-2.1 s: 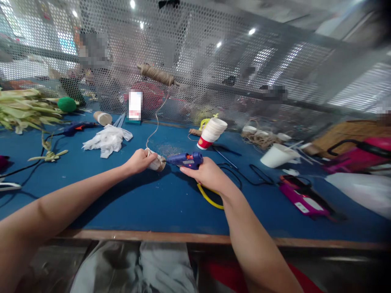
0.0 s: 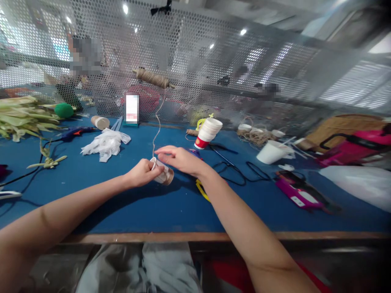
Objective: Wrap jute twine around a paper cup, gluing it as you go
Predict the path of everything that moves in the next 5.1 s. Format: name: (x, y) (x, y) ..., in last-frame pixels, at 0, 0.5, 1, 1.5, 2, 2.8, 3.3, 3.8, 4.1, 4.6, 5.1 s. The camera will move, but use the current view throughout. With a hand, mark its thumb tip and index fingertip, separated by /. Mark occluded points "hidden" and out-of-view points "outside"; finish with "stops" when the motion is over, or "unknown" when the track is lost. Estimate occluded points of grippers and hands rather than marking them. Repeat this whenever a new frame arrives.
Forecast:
white paper cup partly wrapped in twine: (162, 173) (163, 172) (163, 172) (163, 172) (165, 171) (164, 171) (160, 164) (156, 161) (156, 162) (161, 167) (162, 169)
strand of jute twine: (159, 127) (177, 129) (176, 130) (173, 130) (171, 128) (171, 128) (167, 126) (165, 126) (163, 127) (165, 129) (168, 129)
left hand: (164, 169)/(158, 179) (166, 160)/(165, 172) (165, 160)/(163, 172) (165, 162)/(165, 173) (165, 164)/(162, 176) (163, 164)/(158, 177) (159, 153)/(160, 165) (157, 149)/(162, 157) (160, 153)/(160, 160) (164, 158)/(161, 169) (165, 161)/(161, 173)
right hand: (159, 157)/(156, 156) (174, 148)/(170, 148) (176, 148)/(174, 150) (173, 149)/(172, 152) (170, 152)/(169, 156) (168, 154)/(167, 159) (172, 149)/(172, 159) (166, 164)/(170, 166) (165, 166)/(169, 165) (167, 156)/(167, 158) (166, 159)/(168, 160)

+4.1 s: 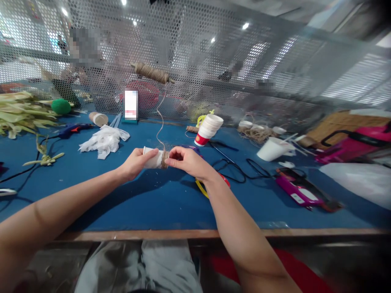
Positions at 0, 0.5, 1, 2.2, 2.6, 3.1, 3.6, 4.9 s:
white paper cup partly wrapped in twine: (155, 159) (160, 164) (161, 166) (161, 166) (161, 164) (160, 163) (158, 162) (153, 164)
strand of jute twine: (162, 123) (164, 125) (167, 125) (167, 125) (166, 125) (166, 124) (163, 124) (154, 123)
left hand: (159, 149)/(159, 157) (163, 155)/(160, 166) (164, 159)/(160, 170) (165, 160)/(161, 170) (164, 159)/(164, 168) (164, 159)/(165, 167) (163, 156)/(164, 162) (156, 154)/(154, 162)
right hand: (164, 163)/(168, 162) (167, 153)/(166, 155) (165, 156)/(167, 157) (165, 156)/(168, 159) (172, 153)/(169, 159) (167, 163)/(164, 161) (165, 165)/(161, 153) (188, 152)/(190, 152)

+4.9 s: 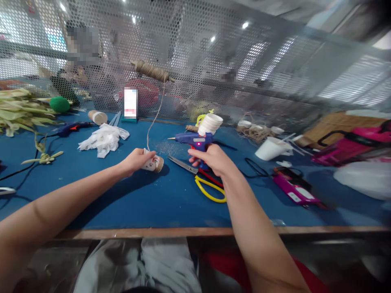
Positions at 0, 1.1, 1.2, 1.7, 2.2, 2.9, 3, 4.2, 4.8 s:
blue hot glue gun: (194, 141) (181, 163) (181, 163) (181, 163) (184, 159) (187, 157) (186, 159) (188, 156) (191, 144)
right hand: (189, 151)/(191, 151) (180, 170)/(186, 173) (180, 171)/(186, 174) (180, 170)/(187, 174) (181, 165)/(181, 166) (183, 165)/(185, 168) (183, 166)/(184, 168) (184, 163)/(186, 166) (188, 151)/(191, 151)

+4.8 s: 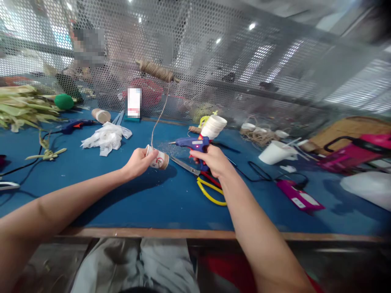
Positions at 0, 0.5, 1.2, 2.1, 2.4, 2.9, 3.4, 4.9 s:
strand of jute twine: (158, 120) (158, 120) (174, 122) (173, 124) (172, 123) (172, 122) (172, 122) (168, 119)
left hand: (158, 152)/(157, 162) (159, 153)/(157, 163) (161, 150)/(159, 160) (166, 155)/(163, 165) (165, 156)/(164, 165) (164, 156)/(164, 167) (165, 156)/(164, 167) (164, 157)/(164, 160)
right hand: (190, 152)/(193, 152) (186, 148)/(191, 152) (168, 145)/(171, 149) (169, 145)/(172, 150) (169, 147)/(171, 152) (168, 149)/(170, 154) (167, 150)/(168, 156) (168, 162)/(164, 151)

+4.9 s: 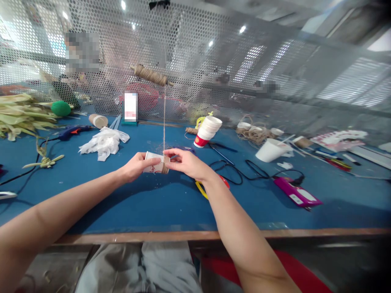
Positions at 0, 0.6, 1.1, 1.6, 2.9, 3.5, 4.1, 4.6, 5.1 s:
white paper cup partly wrapped in twine: (157, 163) (158, 166) (158, 167) (166, 182) (159, 169) (155, 164) stops
blue hot glue gun: (187, 150) (187, 150) (187, 150) (187, 150) hidden (189, 141) (187, 155) stops
strand of jute twine: (164, 122) (164, 123) (165, 124) (155, 124) (150, 124) stops
left hand: (162, 160)/(162, 162) (165, 165)/(162, 167) (165, 165)/(162, 170) (170, 179)/(166, 183) (162, 162)/(160, 169) (158, 160)/(151, 170) stops
right hand: (165, 165)/(162, 154) (162, 119)/(163, 127) (164, 119)/(162, 117) (160, 169)/(156, 171) unknown

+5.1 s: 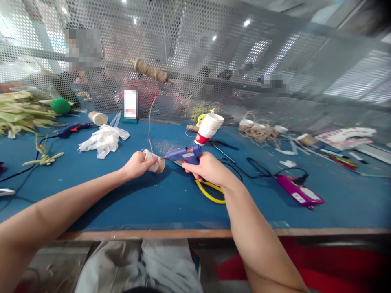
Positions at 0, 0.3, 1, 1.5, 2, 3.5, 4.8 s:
white paper cup partly wrapped in twine: (155, 163) (155, 163) (155, 162) (154, 163) (154, 162) (155, 163) (161, 169)
blue hot glue gun: (186, 155) (186, 154) (186, 155) (185, 157) (184, 156) (184, 154) (185, 147)
left hand: (157, 158)/(151, 168) (158, 159)/(151, 168) (157, 158)/(150, 167) (156, 156)/(153, 165) (156, 156)/(153, 165) (158, 160)/(151, 169) (164, 172)/(151, 180)
right hand: (182, 165)/(188, 170) (183, 165)/(188, 171) (184, 167)/(189, 172) (183, 169)/(189, 174) (182, 166)/(188, 173) (181, 165)/(187, 170) (182, 145)/(185, 149)

